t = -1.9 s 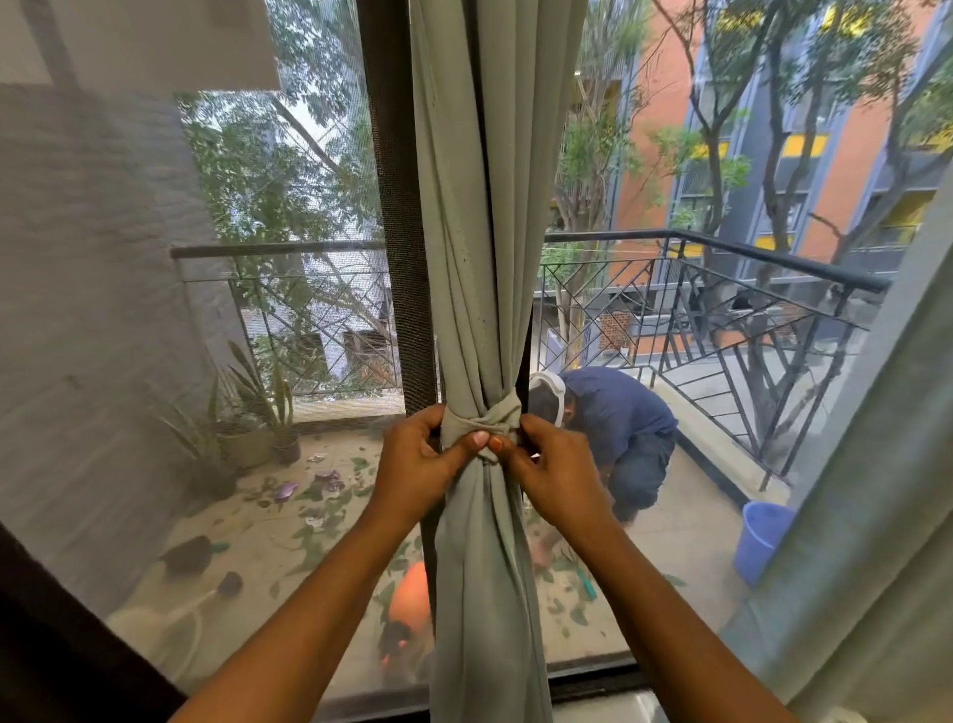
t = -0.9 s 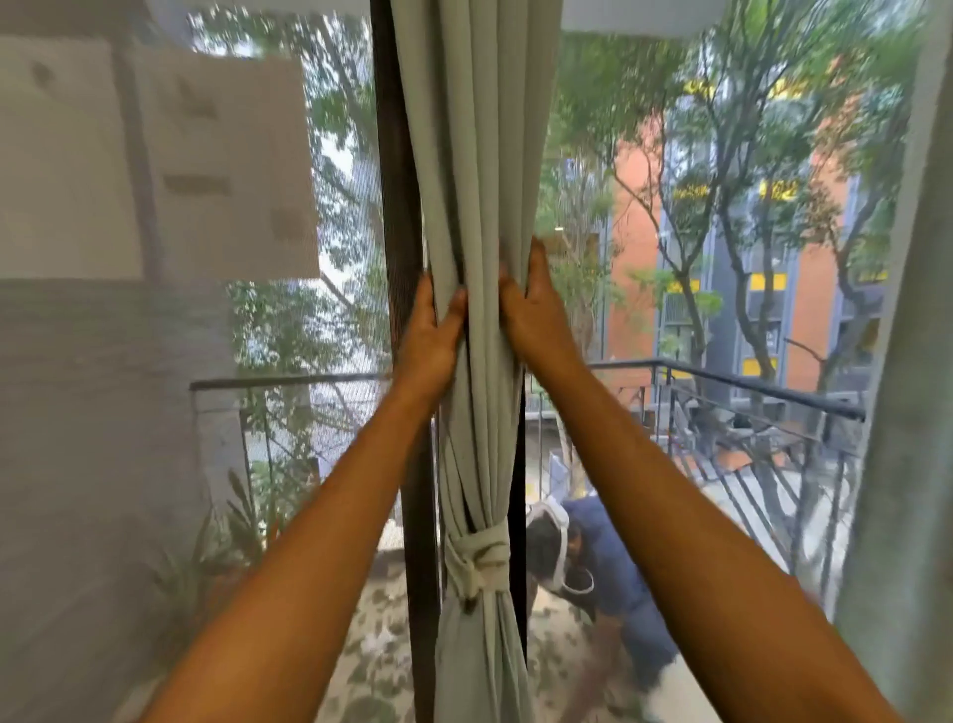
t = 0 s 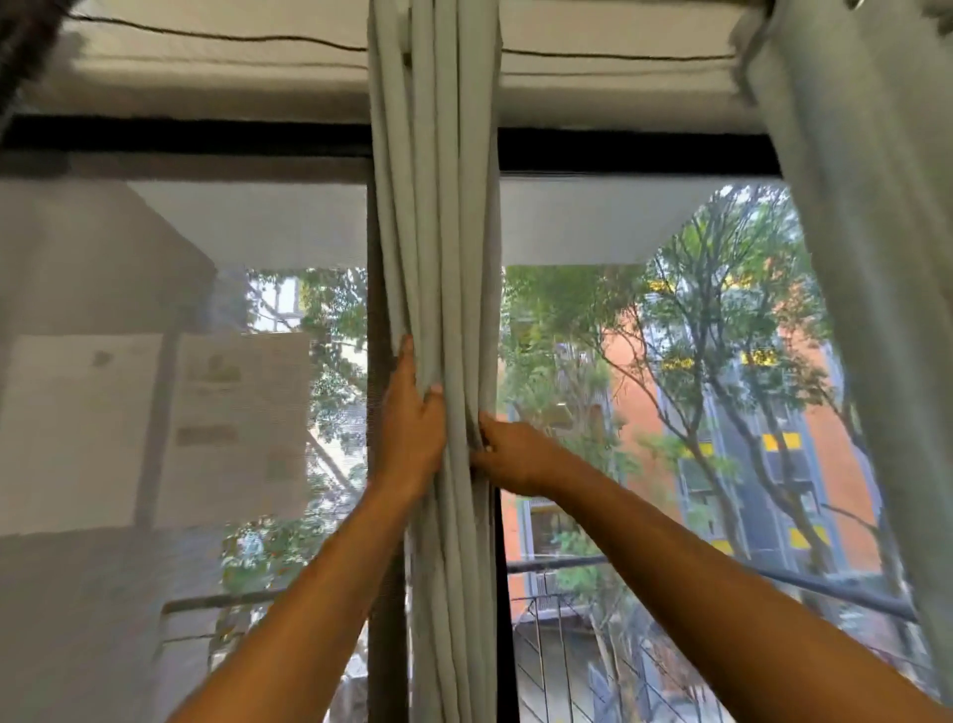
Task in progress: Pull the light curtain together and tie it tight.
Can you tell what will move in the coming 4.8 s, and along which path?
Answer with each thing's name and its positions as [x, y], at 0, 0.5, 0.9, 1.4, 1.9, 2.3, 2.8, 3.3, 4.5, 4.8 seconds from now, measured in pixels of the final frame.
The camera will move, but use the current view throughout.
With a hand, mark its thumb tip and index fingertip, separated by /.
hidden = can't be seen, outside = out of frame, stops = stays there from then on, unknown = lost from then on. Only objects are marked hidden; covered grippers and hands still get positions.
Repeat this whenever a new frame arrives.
light grey-green curtain: [447, 388] outside stops
light grey-green curtain: [879, 253] [879, 253] outside outside outside outside [911, 274] [741, 263] [910, 311] [947, 314]
left hand: [435, 381]/[409, 331] outside/[934, 388] outside/[945, 441] outside/[910, 307] [914, 215]/[876, 234] [905, 243]/[893, 245] [893, 234]/[869, 221] [790, 201]/[759, 192] [865, 340]/[847, 331] [925, 324]/[895, 295]
right hand: [460, 452]/[466, 430] outside outside outside [909, 257]/[874, 243] outside outside [797, 132]/[769, 120] [885, 314]/[915, 246] [946, 302]/outside

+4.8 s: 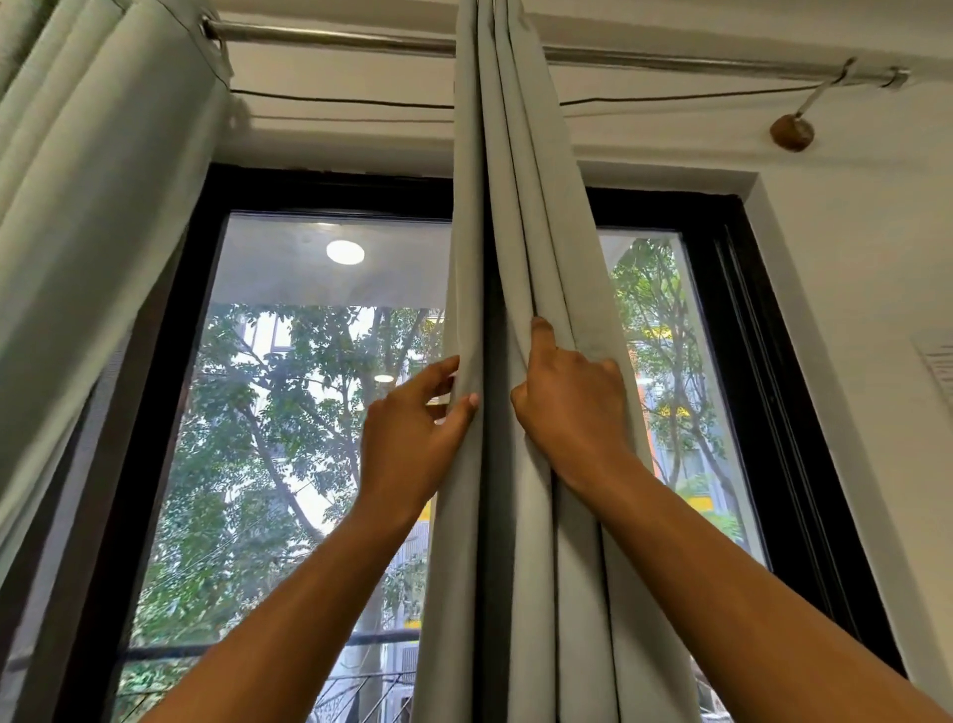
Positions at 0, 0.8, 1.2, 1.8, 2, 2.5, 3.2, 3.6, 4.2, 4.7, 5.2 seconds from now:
light grey-green curtain: [536, 380] [548, 402] [530, 438] [528, 447] [533, 451] [540, 537] outside outside outside outside outside
left hand: [478, 391]/[466, 355] [460, 470]/[469, 471] [447, 476]/[444, 467] [462, 468]/[459, 471] [458, 468]/[455, 469] [471, 591]/[471, 573] outside outside outside outside outside
right hand: [529, 365]/[540, 297] [524, 432]/[550, 380] [540, 501]/[525, 455] [495, 452]/[519, 428] [503, 473]/[538, 436] [524, 561]/[518, 547] outside outside outside outside outside

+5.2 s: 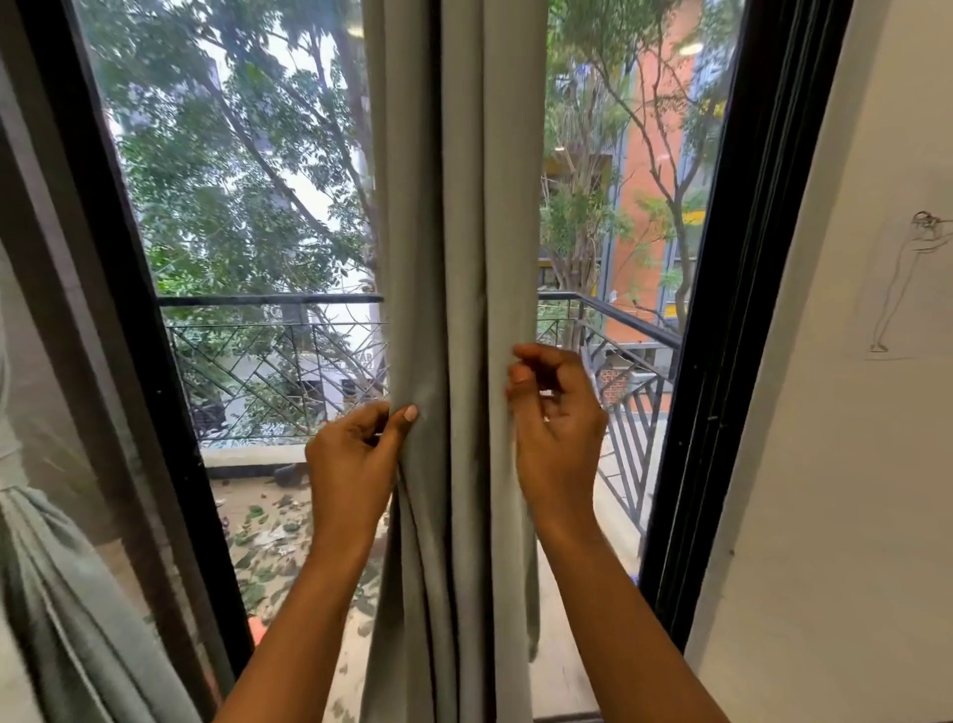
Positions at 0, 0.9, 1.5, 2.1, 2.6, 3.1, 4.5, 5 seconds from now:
light grey-green curtain: [459, 365] [489, 338] [508, 350] [492, 361] [486, 367] [501, 361] [474, 375] [489, 380]
left hand: [414, 403]/[411, 405] [427, 425]/[407, 434] [477, 436]/[477, 425] [491, 424]/[491, 422] [477, 435]/[466, 432] [460, 425]/[459, 431] [442, 427]/[438, 426] [487, 430]/[482, 437]
right hand: [523, 364]/[518, 351] [504, 395]/[521, 350] [489, 453]/[482, 436] [520, 446]/[518, 421] [482, 462]/[464, 439] [553, 412]/[560, 407] [521, 413]/[528, 410] [516, 435]/[519, 420]

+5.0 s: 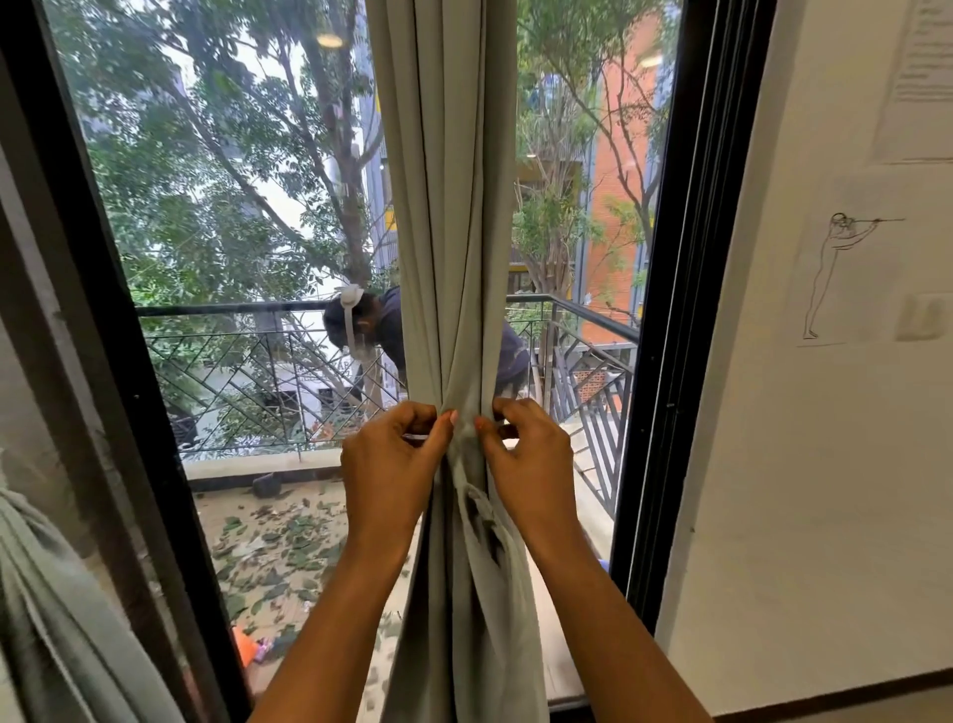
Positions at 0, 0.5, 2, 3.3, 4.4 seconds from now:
light grey-green curtain: [454, 365] [458, 362] [452, 361] [512, 325] [501, 335]
left hand: [453, 409]/[448, 415] [446, 412]/[446, 418] [429, 440]/[421, 414] [469, 369]/[472, 360] [429, 419]/[429, 417]
right hand: [480, 414]/[482, 401] [434, 441]/[443, 399] [449, 410]/[456, 414] [508, 398]/[524, 417] [532, 401]/[548, 422]

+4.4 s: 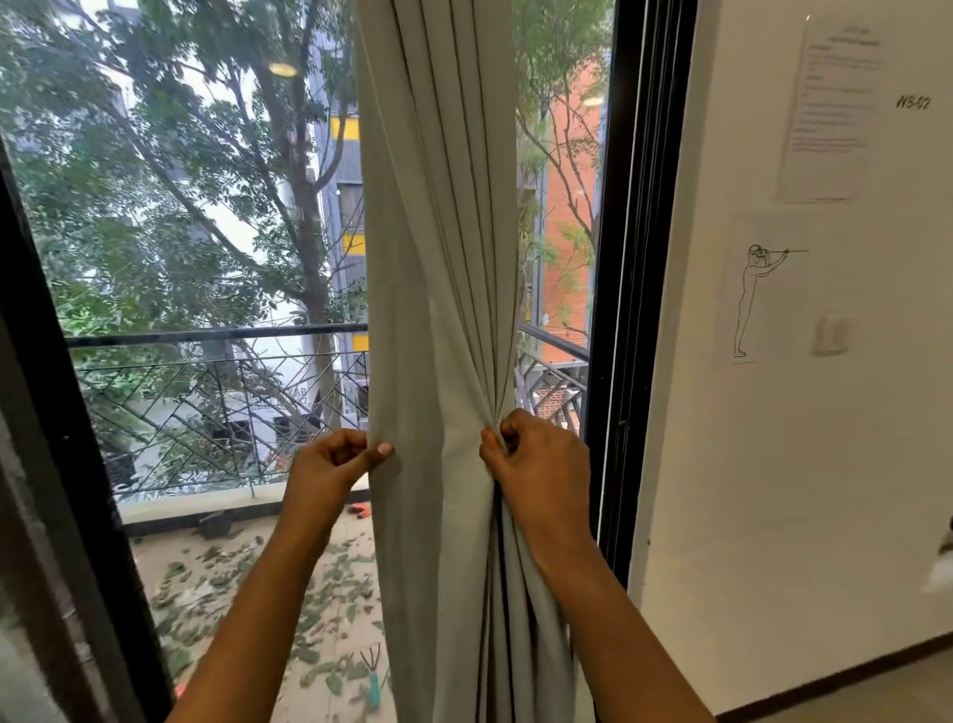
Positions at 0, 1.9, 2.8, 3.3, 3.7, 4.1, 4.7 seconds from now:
light grey-green curtain: [454, 365] [499, 363] [442, 385] [438, 375] [437, 383] [445, 407] [444, 429]
left hand: [386, 450]/[385, 448] [480, 393]/[487, 400] [425, 445]/[422, 440] [383, 441]/[383, 438] [422, 439]/[426, 425] [456, 445]/[435, 422] [446, 444]/[434, 444]
right hand: [485, 428]/[500, 448] [526, 436]/[531, 453] [426, 453]/[459, 466] [451, 422]/[476, 425] [432, 429]/[454, 423] [457, 471]/[441, 451] [483, 480]/[450, 442]

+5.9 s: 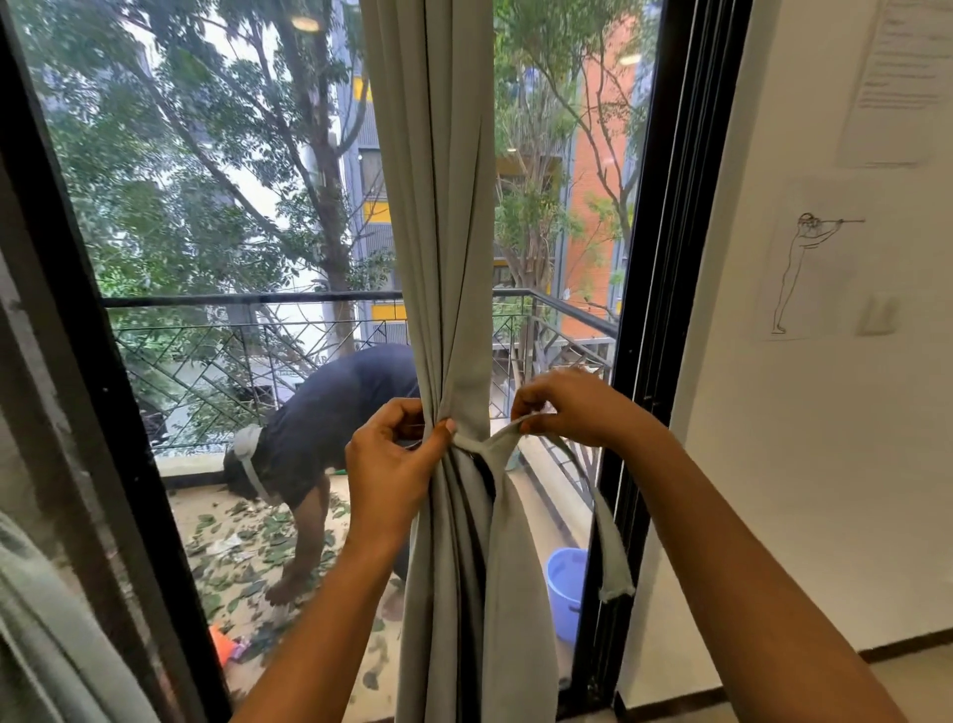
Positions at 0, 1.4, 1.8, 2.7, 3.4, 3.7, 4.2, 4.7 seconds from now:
light grey-green curtain: [454, 365] [476, 362] [468, 365] [463, 370] [454, 364] [459, 358] [454, 354] [463, 356]
grey fabric curtain tieback: [581, 477] [392, 498] [448, 445] [472, 529] [504, 500] [538, 434] [465, 439] [451, 436]
left hand: [452, 421]/[443, 410] [445, 465]/[436, 474] [461, 448]/[455, 448] [493, 450]/[485, 472] [458, 397]/[442, 391] [465, 404]/[457, 376] [461, 408]/[447, 411] [415, 378]/[422, 375]
right hand: [517, 426]/[512, 420] [458, 451]/[460, 415] [448, 436]/[472, 395] [471, 479]/[470, 426] [492, 452]/[489, 418] unknown

